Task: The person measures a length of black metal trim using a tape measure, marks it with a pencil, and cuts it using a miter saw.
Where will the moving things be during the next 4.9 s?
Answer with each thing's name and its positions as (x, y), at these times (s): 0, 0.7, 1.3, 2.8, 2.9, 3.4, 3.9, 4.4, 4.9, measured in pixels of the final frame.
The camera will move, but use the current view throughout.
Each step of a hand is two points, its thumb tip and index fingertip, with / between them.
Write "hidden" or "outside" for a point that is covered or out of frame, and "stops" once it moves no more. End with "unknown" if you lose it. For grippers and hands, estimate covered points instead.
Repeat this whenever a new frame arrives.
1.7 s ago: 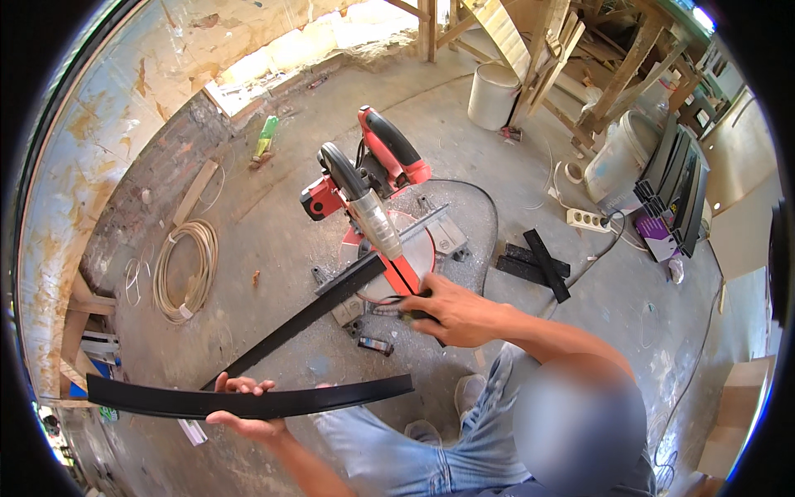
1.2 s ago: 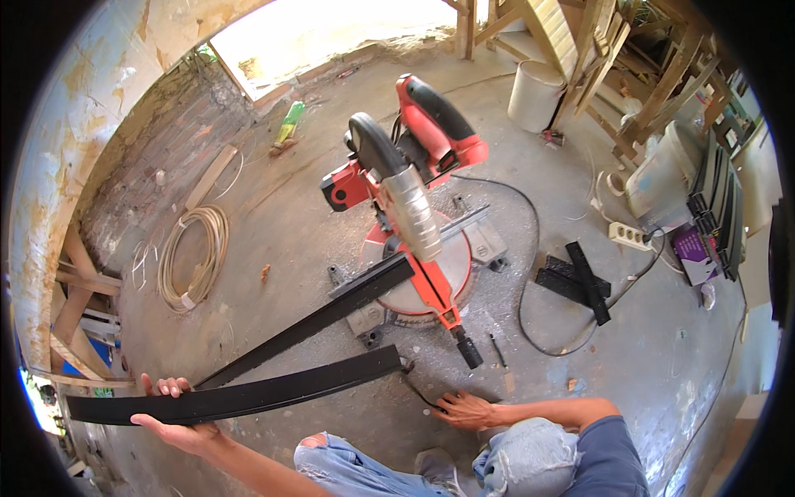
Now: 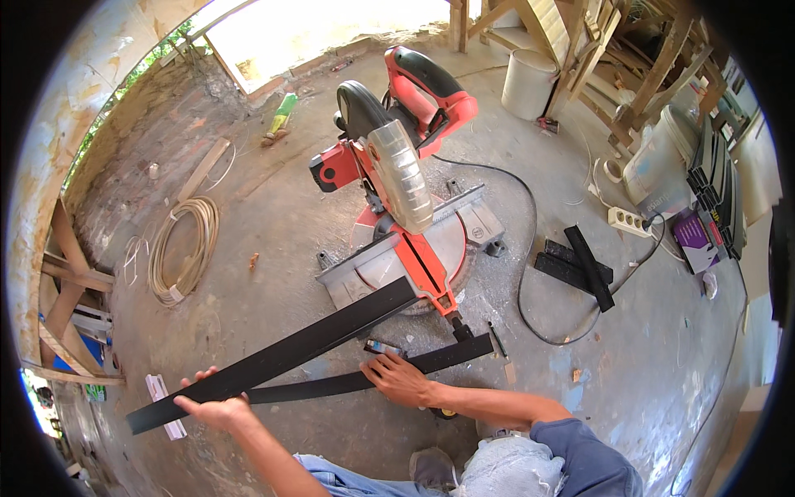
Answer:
black metal trim length: (273, 360) (304, 317) stops
black metal trim length: (358, 380) (343, 396) stops
red and black miter saw: (400, 196) (400, 196) (400, 196) (403, 205) (398, 222) (409, 225) stops
left hand: (174, 398)/(184, 378) (233, 347)/(254, 340) (242, 330)/(251, 332) (392, 276)/(382, 258) stops
right hand: (379, 384)/(367, 366) (381, 267)/(381, 286) (371, 269)/(372, 288) (473, 160)/(479, 128) (487, 189)/(493, 155) (508, 228)/(504, 184) (502, 217)/(501, 178) (503, 220)/(499, 183) (500, 195)/(497, 190)

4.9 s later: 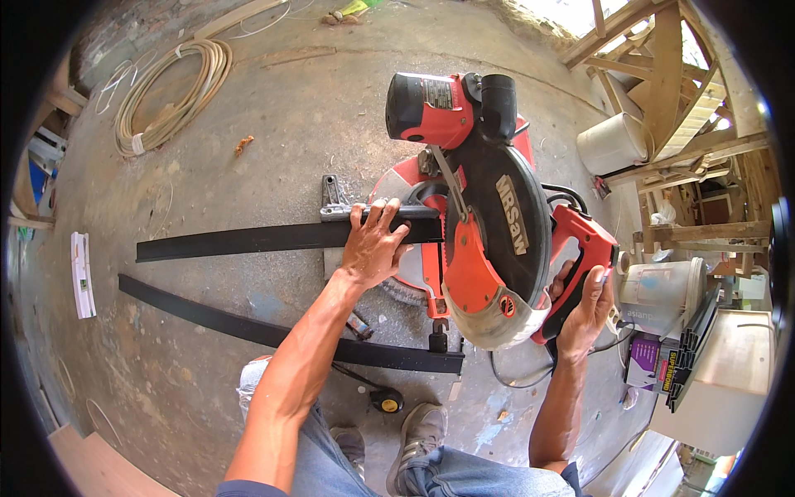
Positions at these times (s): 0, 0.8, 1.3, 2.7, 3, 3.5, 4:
right hand: (584, 269)/(579, 257) (573, 258)/(576, 250) (577, 259)/(576, 254) (627, 252)/(579, 255) (627, 234)/(582, 241) (626, 236)/(577, 245) (621, 237)/(575, 249)

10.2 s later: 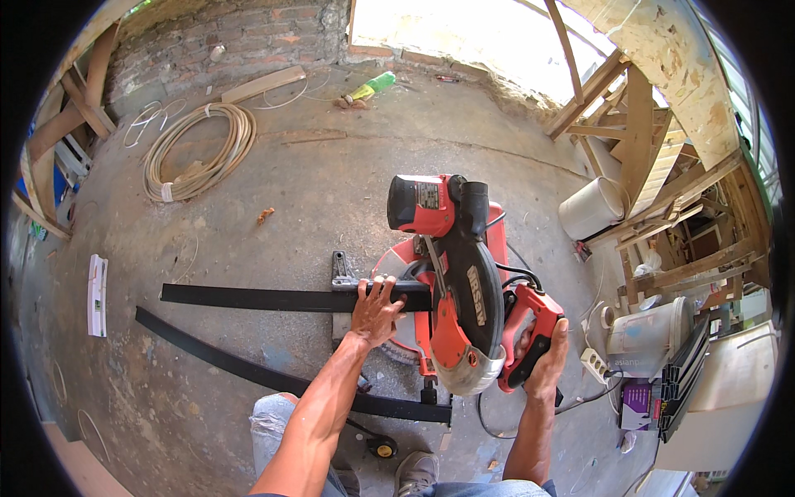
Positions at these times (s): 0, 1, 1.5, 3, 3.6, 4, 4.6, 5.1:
black metal trim length: (294, 301) (293, 300) (296, 298) (292, 296) (291, 293) (296, 295) (303, 286) (269, 280)
red and black miter saw: (455, 296) (453, 297) (462, 290) (466, 271) (459, 253) (458, 251) (454, 263) (454, 263)
left hand: (400, 318)/(403, 300) (403, 315)/(404, 300) (405, 315)/(407, 300) (403, 311)/(406, 294) (402, 308)/(406, 289) (399, 308)/(405, 288) (277, 280)/(272, 299) (245, 271)/(244, 276)
right hand: (569, 320)/(531, 326) (561, 332)/(528, 331) (555, 346)/(523, 344) (582, 230)/(555, 244) (589, 183)/(559, 188) (587, 190)/(564, 185) (555, 338)/(550, 328) (378, 418)/(380, 394)

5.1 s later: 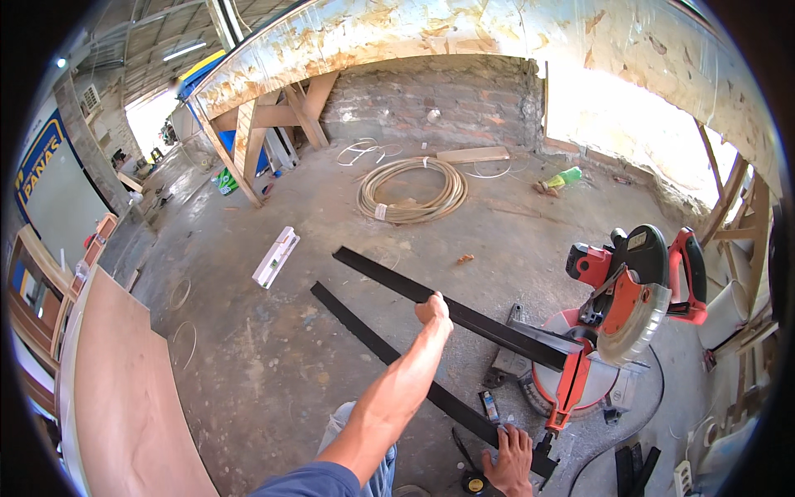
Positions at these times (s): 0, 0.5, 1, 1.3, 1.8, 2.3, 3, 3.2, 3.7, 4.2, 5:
black metal trim length: (450, 309) (374, 300) (255, 240) (237, 240) (253, 237) (251, 250) (350, 290) (355, 285) (297, 305) (325, 304) (378, 272)
black metal trim length: (430, 390) (425, 386) (421, 377) (409, 367) (411, 370) (429, 341) (406, 284) (401, 281) (443, 381) (443, 391) (422, 372)
black and yellow tape measure: (473, 482) (473, 482) (473, 482) (473, 482) (473, 482) (473, 482) (473, 482) (473, 482) (473, 482) (473, 482) (517, 417)
left hand: (435, 294)/(429, 299) (341, 248)/(344, 254) (285, 252)/(274, 247) (277, 259)/(274, 256) (291, 266)/(279, 252) (258, 268)/(277, 259) (314, 267)/(351, 263) (323, 267)/(353, 263) (248, 254)/(270, 255) (288, 254)/(316, 248) (411, 282)/(412, 285)
right hand: (487, 454)/(502, 431) (476, 443)/(495, 420) (478, 443)/(496, 419) (473, 435)/(491, 408) (463, 431)/(480, 407) (470, 418)/(494, 398) (476, 428)/(503, 407) (472, 430)/(499, 411) (461, 424)/(482, 409) (469, 440)/(484, 422) (519, 427)/(530, 401)

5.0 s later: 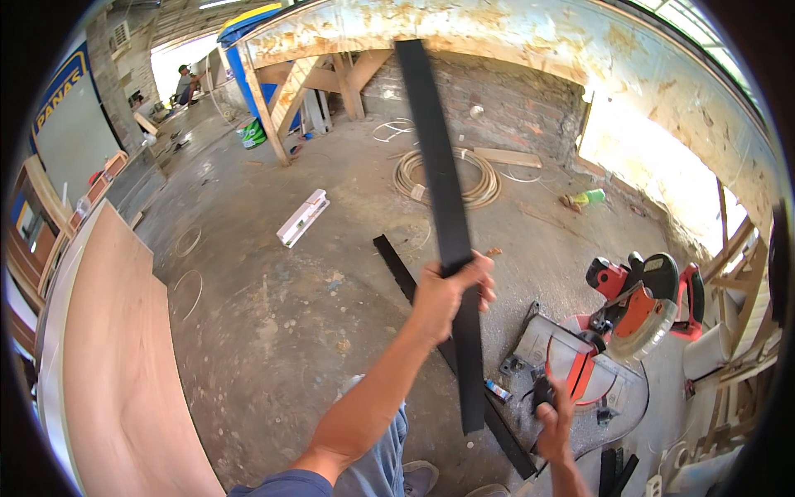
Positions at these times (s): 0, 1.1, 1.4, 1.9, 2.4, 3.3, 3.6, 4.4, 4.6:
black metal trim length: (455, 248) (426, 240) (446, 243) (445, 223) (440, 233) (383, 295) (385, 294) (380, 291) (389, 297)
black and yellow tape measure: (543, 396) (518, 459) (513, 411) (500, 374) (497, 377) (556, 428) (556, 430) (552, 432) (548, 430)
left hand: (485, 262)/(483, 266) (440, 245)/(448, 262) (440, 245)/(476, 269) (447, 258)/(487, 279) (438, 260)/(481, 281) (339, 209)/(359, 216) (340, 209)/(363, 217) (338, 208)/(361, 216) (339, 211)/(372, 217)
right hand: (539, 408)/(547, 386) (516, 458)/(517, 447) (505, 409)/(513, 393) (489, 369)/(492, 356) (486, 371)/(491, 356) (536, 430)/(548, 412) (536, 431)/(548, 414) (530, 433)/(544, 418) (524, 431)/(537, 411)

